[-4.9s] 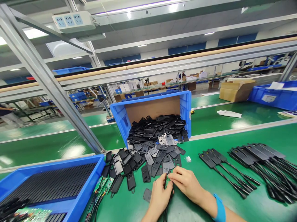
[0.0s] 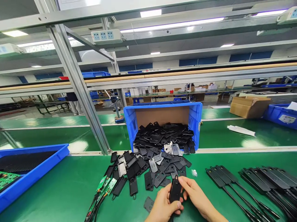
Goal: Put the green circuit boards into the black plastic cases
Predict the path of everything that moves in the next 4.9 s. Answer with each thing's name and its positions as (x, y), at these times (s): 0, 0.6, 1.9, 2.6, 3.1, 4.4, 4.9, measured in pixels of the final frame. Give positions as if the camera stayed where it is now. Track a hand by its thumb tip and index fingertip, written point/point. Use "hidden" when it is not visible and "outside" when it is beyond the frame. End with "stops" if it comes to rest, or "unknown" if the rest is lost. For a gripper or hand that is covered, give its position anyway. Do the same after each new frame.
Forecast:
black plastic case: (175, 191) (175, 193) (211, 174) hidden hidden hidden hidden
black plastic case lid: (175, 191) (176, 192) (211, 173) hidden hidden hidden hidden
bunch of black cases with cables: (219, 176) (219, 176) (219, 176) (211, 183) (266, 172) hidden hidden
left hand: (185, 204)/(182, 188) (186, 203)/(182, 189) (180, 200)/(173, 175) (162, 180)/(161, 166) (163, 180)/(161, 165) (162, 185)/(164, 169) (83, 213)/(90, 202)
right hand: (178, 177)/(176, 187) (178, 178)/(178, 188) (207, 178)/(214, 170) (207, 186)/(216, 173) (256, 172)/(267, 166) unknown

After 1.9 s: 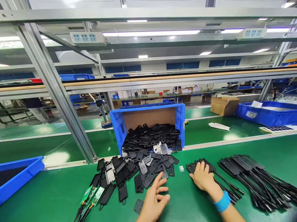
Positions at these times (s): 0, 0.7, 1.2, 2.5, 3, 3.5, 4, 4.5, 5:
bunch of black cases with cables: (203, 166) (196, 176) (236, 160) hidden hidden hidden hidden hidden hidden
green circuit board with cables: hidden hidden hidden hidden (83, 206) (156, 185) (160, 177) (158, 182) (155, 186)
black plastic case: hidden hidden hidden hidden hidden (122, 197) (140, 182) (156, 183) (154, 187)
left hand: (168, 196)/(162, 174) (151, 180)/(150, 167) (152, 180)/(150, 166) (151, 186)/(153, 169) outside/(73, 218) (129, 197)/(124, 195) (144, 187)/(144, 171) (159, 185)/(157, 175) (155, 180)/(155, 178)
right hand: (193, 173)/(199, 164) (192, 179)/(199, 166) (229, 161)/(237, 154) unknown

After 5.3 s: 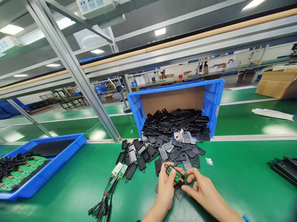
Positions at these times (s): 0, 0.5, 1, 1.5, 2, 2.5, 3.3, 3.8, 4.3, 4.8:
green circuit board with cables: (175, 175) (173, 174) (174, 174) (180, 182) (181, 181) (182, 181) (177, 173) (175, 168) (174, 168) (181, 174)
black plastic case: (174, 175) (174, 174) (174, 174) (179, 181) (180, 181) (179, 181) (152, 165) (174, 170) (173, 170) (179, 176)
black plastic case lid: (180, 193) (180, 193) (180, 193) hidden hidden hidden (176, 183) (192, 169) (185, 174) (186, 179)
left hand: (175, 168)/(174, 166) (173, 167)/(171, 165) (174, 168)/(171, 164) (185, 186)/(188, 180) (183, 187)/(188, 179) (183, 188)/(188, 183) (153, 161)/(155, 158) (183, 178)/(180, 167) (184, 175)/(179, 165) (195, 199)/(189, 177)
right hand: (182, 186)/(184, 178) (181, 183)/(184, 196) (179, 180)/(188, 193) (186, 180)/(180, 175) (186, 180)/(182, 179) (187, 176)/(187, 182) (176, 195)/(169, 189) (195, 166)/(189, 161) (186, 173)/(190, 173) (188, 171)/(189, 170)

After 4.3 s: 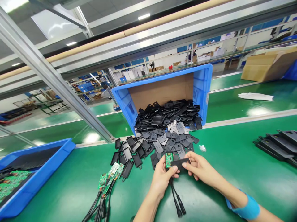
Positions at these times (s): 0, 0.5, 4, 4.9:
green circuit board with cables: (169, 160) (177, 165) hidden hidden
black plastic case: (169, 162) (175, 167) (228, 147) (228, 147)
black plastic case lid: (181, 165) (182, 169) (228, 146) (228, 146)
black plastic case: hidden hidden (126, 172) (173, 163)
left hand: (180, 166)/(174, 156) (191, 186)/(185, 167) (127, 181)/(130, 172) (176, 169)/(171, 155)

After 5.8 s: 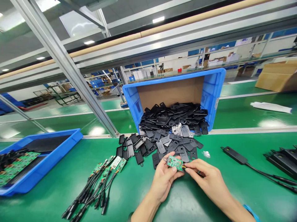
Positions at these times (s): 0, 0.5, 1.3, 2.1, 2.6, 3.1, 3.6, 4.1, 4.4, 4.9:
green circuit board with cables: (175, 163) (175, 163) (172, 168) (172, 169) (171, 164) (177, 169) (179, 173) (181, 175) (168, 162) (174, 164)
black plastic case: (174, 163) (174, 163) (172, 168) (173, 169) (172, 166) (177, 170) (177, 173) (180, 174) (169, 162) (174, 165)
left hand: (177, 168)/(173, 154) (177, 167)/(174, 154) (174, 163)/(173, 162) (174, 164)/(171, 160) (177, 165)/(175, 159) (187, 174)/(182, 166) (186, 179)/(185, 174) (185, 181)/(185, 177) (174, 164)/(173, 161) (182, 171)/(178, 163)
right hand: (187, 169)/(183, 167) (188, 170)/(182, 168) (178, 177)/(185, 187) (178, 178)/(185, 186) (203, 148)/(204, 155) (185, 157)/(183, 152) (182, 166)/(180, 167) (182, 167)/(182, 171) (199, 151)/(200, 157) (184, 159)/(183, 150)

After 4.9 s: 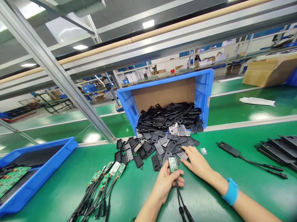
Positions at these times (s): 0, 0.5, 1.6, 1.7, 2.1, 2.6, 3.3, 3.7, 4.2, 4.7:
black plastic case: (173, 165) (176, 164) (180, 163) (187, 156) (220, 150) (221, 148) (224, 151) stops
black plastic case lid: (183, 156) (183, 154) (180, 162) (187, 155) (220, 150) (221, 147) (224, 150) stops
green circuit board with cables: hidden hidden (117, 168) (117, 168) (117, 168) (117, 168) (113, 174) (154, 168) (176, 167) (174, 166)
black plastic case: hidden hidden hidden hidden hidden (139, 161) (139, 161) (139, 161) (143, 171) (171, 166)
left hand: (182, 170)/(177, 162) (186, 175)/(180, 161) (191, 182)/(179, 155) (191, 185)/(177, 155) (187, 180)/(178, 156) (186, 180)/(180, 159) (111, 191)/(113, 182) (147, 182)/(144, 175) (143, 174)/(143, 169) (175, 169)/(172, 158)
right hand: (183, 158)/(181, 149) (183, 154)/(181, 145) (179, 167)/(176, 153) (189, 161)/(186, 149) (226, 155)/(226, 145) (221, 151)/(229, 148) (182, 179)/(177, 175) (175, 185)/(166, 174) (184, 172)/(175, 165) (186, 172)/(175, 164)

